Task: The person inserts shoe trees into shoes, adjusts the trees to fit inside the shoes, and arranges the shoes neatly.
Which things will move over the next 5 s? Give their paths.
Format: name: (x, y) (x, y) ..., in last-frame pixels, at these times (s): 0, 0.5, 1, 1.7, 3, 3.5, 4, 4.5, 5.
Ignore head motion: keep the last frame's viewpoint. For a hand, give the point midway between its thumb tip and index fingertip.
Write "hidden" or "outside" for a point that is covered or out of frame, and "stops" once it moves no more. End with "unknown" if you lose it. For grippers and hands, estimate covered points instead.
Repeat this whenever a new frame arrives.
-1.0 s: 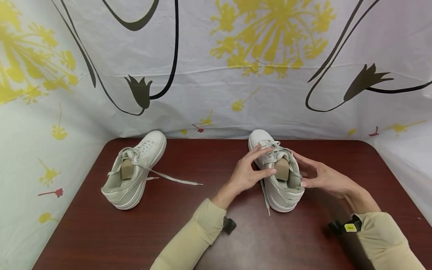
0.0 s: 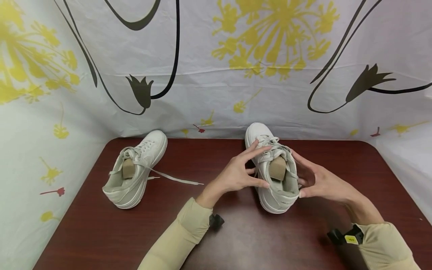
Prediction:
white sneaker with shoe tree inside: (272, 168) (266, 168) (255, 166) (236, 165) (211, 166) (197, 169) (189, 167) (179, 168) (176, 170)
left hand: (274, 167) (267, 167) (255, 165) (234, 165) (206, 166) (191, 167) (182, 167) (171, 167) (168, 168)
right hand: (296, 171) (288, 171) (277, 170) (255, 169) (225, 169) (209, 170) (199, 171) (189, 171) (183, 171)

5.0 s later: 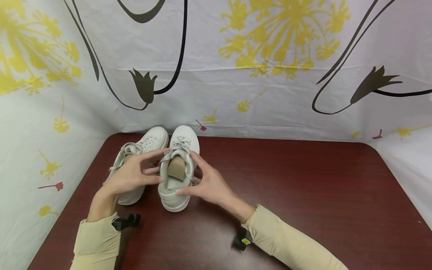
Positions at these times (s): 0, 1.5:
white sneaker with shoe tree inside: (178, 168) (165, 168)
left hand: (171, 165) (161, 148)
right hand: (185, 169) (171, 170)

